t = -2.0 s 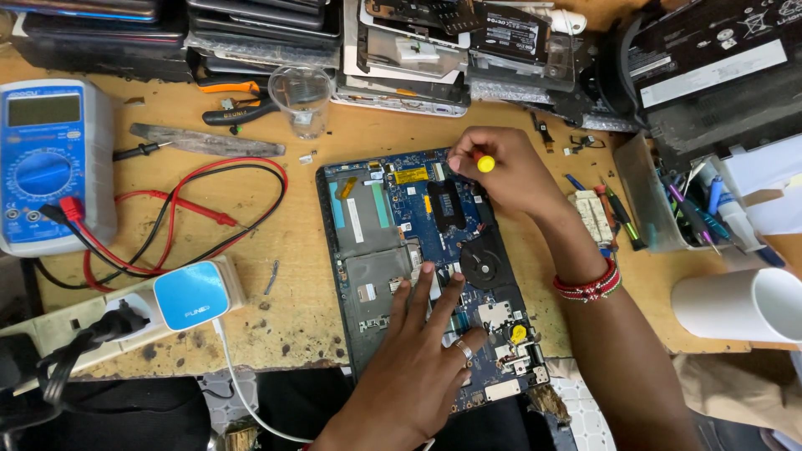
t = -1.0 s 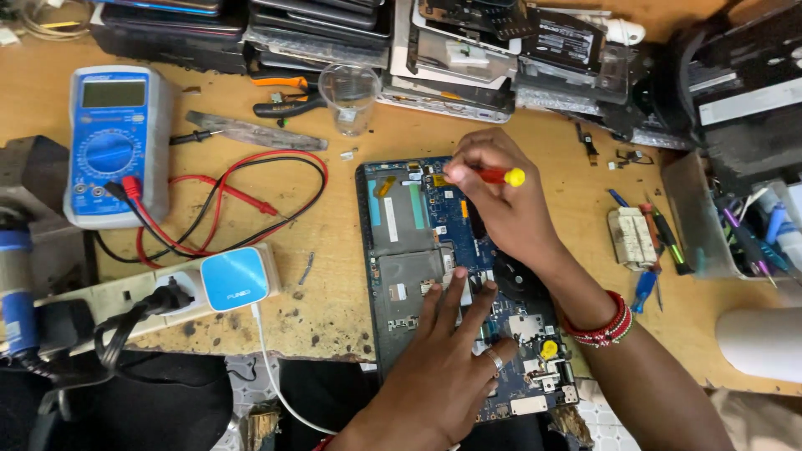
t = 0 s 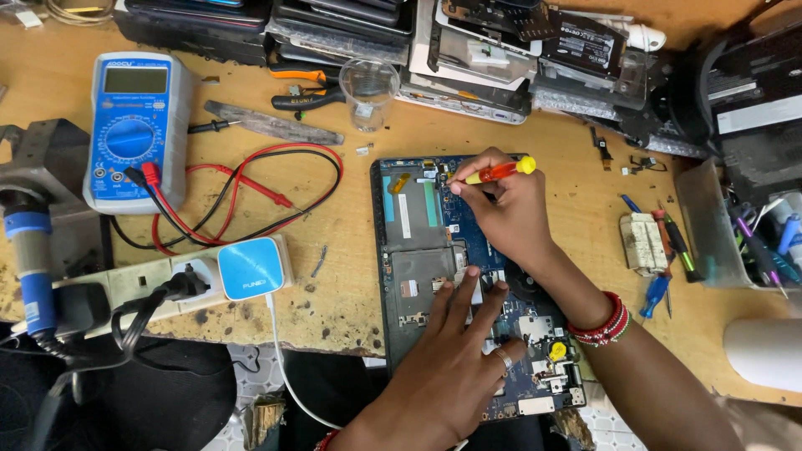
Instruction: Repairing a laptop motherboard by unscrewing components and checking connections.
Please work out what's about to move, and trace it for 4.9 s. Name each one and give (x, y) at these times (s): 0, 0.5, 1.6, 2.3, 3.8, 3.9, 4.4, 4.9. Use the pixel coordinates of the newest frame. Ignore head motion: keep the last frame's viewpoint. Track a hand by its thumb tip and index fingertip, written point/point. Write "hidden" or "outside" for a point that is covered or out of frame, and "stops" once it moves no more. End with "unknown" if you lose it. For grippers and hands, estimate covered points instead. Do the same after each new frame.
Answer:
red and yellow screwdriver: (495, 172) (487, 180) (488, 166) (512, 154) (500, 170) (505, 165) (483, 181) (483, 177)
left hand: (501, 382)/(515, 350) (492, 365)/(483, 280) (493, 369)/(480, 289) (492, 367)/(481, 288) (494, 367)/(481, 287) (493, 366)/(482, 287) (498, 369)/(486, 290) (497, 375)/(484, 295)
right hand: (456, 184)/(459, 180) (452, 188)/(455, 184) (452, 179)/(453, 174) (467, 173)/(471, 164) (459, 173)/(458, 169) (463, 169)/(462, 164) (466, 166)/(442, 159) (479, 167)/(448, 175)

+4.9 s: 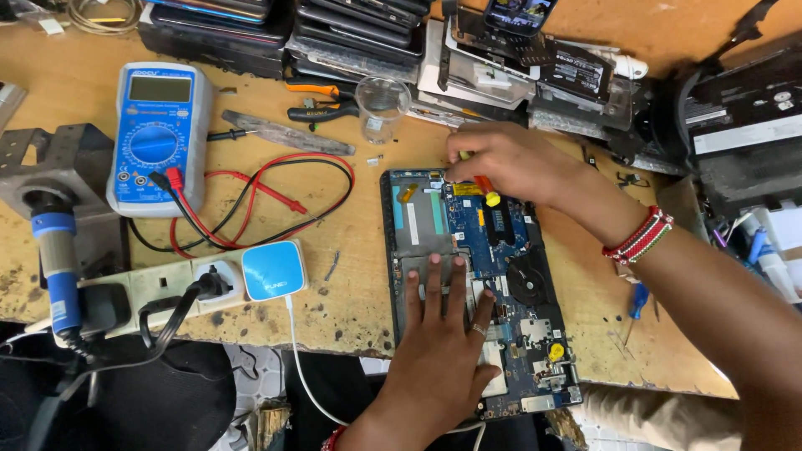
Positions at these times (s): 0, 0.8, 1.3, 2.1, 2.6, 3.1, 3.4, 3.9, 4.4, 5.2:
red and yellow screwdriver: (484, 185) (479, 196) (472, 194) (473, 212) (541, 181) (562, 203) (546, 209) (539, 206) (536, 207) (586, 199)
left hand: (497, 371)/(485, 295) (497, 370)/(484, 295) (498, 370)/(484, 295) (499, 369)/(486, 294) (501, 369)/(488, 293) (498, 371)/(492, 294) (495, 376)/(492, 313) (506, 425)/(503, 387) (497, 422)/(482, 389) (487, 423)/(483, 392)
right hand: (480, 176)/(451, 182) (467, 179)/(444, 177) (462, 174)/(436, 175) (470, 207)/(436, 180) (534, 172)/(517, 144) (543, 188)/(535, 179) (518, 198)/(515, 178) (512, 199)/(513, 186) (510, 197)/(510, 186) (549, 178)/(544, 169)

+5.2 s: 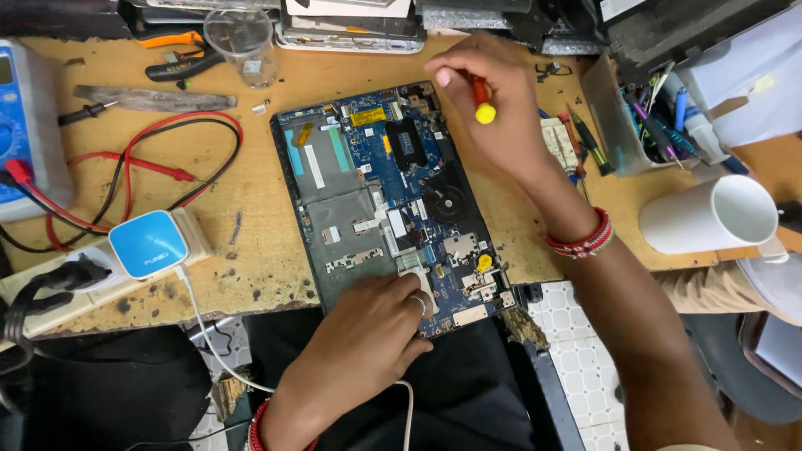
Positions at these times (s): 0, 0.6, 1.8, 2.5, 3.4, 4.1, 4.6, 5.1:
red and yellow screwdriver: (481, 96) (569, 341) (588, 332) (586, 339) (573, 355) (579, 359) (534, 374) (515, 355)
left hand: (422, 351)/(414, 322) (406, 351)/(410, 326) (430, 350)/(412, 319) (432, 351)/(416, 316) (435, 337)/(481, 321) (438, 332)/(480, 312) (422, 312)/(441, 275) (386, 310)/(411, 274)
right hand: (439, 81)/(429, 71) (510, 318)/(499, 301) (530, 335)/(495, 309) (529, 343)/(499, 309) (512, 341)/(491, 310) (514, 351)/(491, 314) (489, 335)/(486, 311) (473, 333)/(467, 310)

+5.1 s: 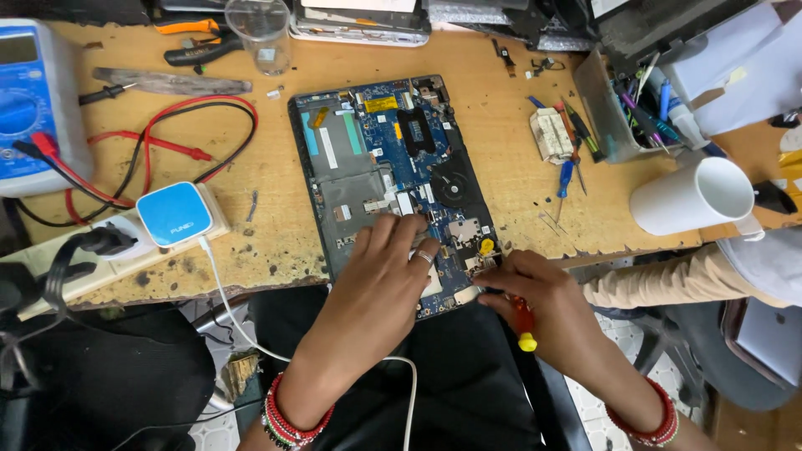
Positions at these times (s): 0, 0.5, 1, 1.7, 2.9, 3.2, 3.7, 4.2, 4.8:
red and yellow screwdriver: (523, 319) (526, 335) (518, 305) (567, 293) (572, 304) (522, 298) (401, 104) (315, 45) (551, 284)
small silver metal bracket: (467, 294) (474, 295) (473, 292) hidden hidden (457, 253) (337, 72) (266, 16) (271, 65)
left hand: (404, 278)/(426, 245) (398, 280)/(422, 246) (429, 286)/(444, 259) (456, 290)/(491, 282) (474, 286)/(471, 278) (449, 254)/(443, 245) (380, 252)/(356, 210) (393, 303)/(383, 286) (430, 317)/(417, 295)
right hand: (483, 302)/(477, 280) (491, 308)/(489, 285) (489, 303)/(488, 278) (531, 269)/(518, 261) (530, 273)/(521, 268) (463, 263)/(464, 244) (348, 74)/(351, 78) (281, 33)/(270, 12) (506, 259)/(503, 245)

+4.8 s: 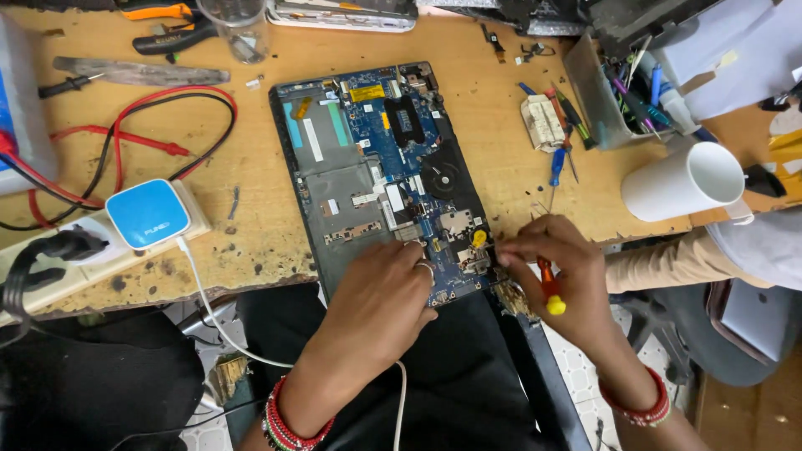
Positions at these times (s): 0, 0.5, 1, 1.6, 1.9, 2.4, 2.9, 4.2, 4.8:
red and yellow screwdriver: (549, 283) (531, 313) (527, 308) (556, 300) (566, 304) (567, 286) (563, 274) (544, 271) (567, 265)
left hand: (424, 318)/(411, 296) (429, 315)/(416, 287) (428, 317)/(415, 289) (411, 314)/(428, 288) (411, 314)/(427, 289) (419, 305)/(429, 281) (417, 308)/(427, 284) (412, 309)/(421, 289) (412, 309)/(420, 288)
right hand: (502, 257)/(499, 243) (492, 299)/(489, 274) (489, 296)/(489, 275) (523, 273)/(512, 260) (527, 278)/(527, 267) (530, 284)/(538, 272) (530, 276)/(536, 267) (531, 274)/(527, 267) (541, 268)/(543, 262)

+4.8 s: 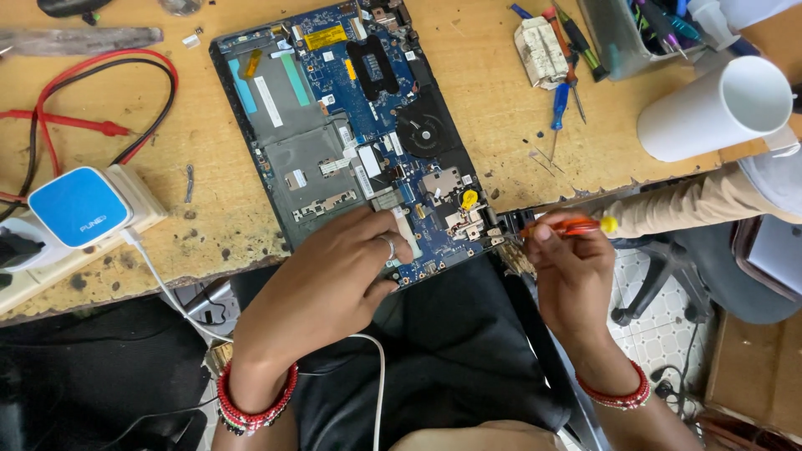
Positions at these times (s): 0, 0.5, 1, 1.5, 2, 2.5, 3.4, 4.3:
red and yellow screwdriver: (571, 227) (551, 228) (535, 214) (531, 213) outside outside outside (407, 2)
left hand: (390, 289)/(397, 266) (389, 292)/(397, 270) (383, 294)/(394, 272) (381, 294)/(393, 274) (357, 209)/(337, 153) (360, 205)/(318, 121) (351, 203)/(318, 125) (341, 195)/(320, 126)
right hand: (542, 232)/(543, 225) (518, 237)/(534, 220) (510, 225)/(516, 214) (507, 226)/(512, 214) outside outside outside (399, 28)/(387, 36)

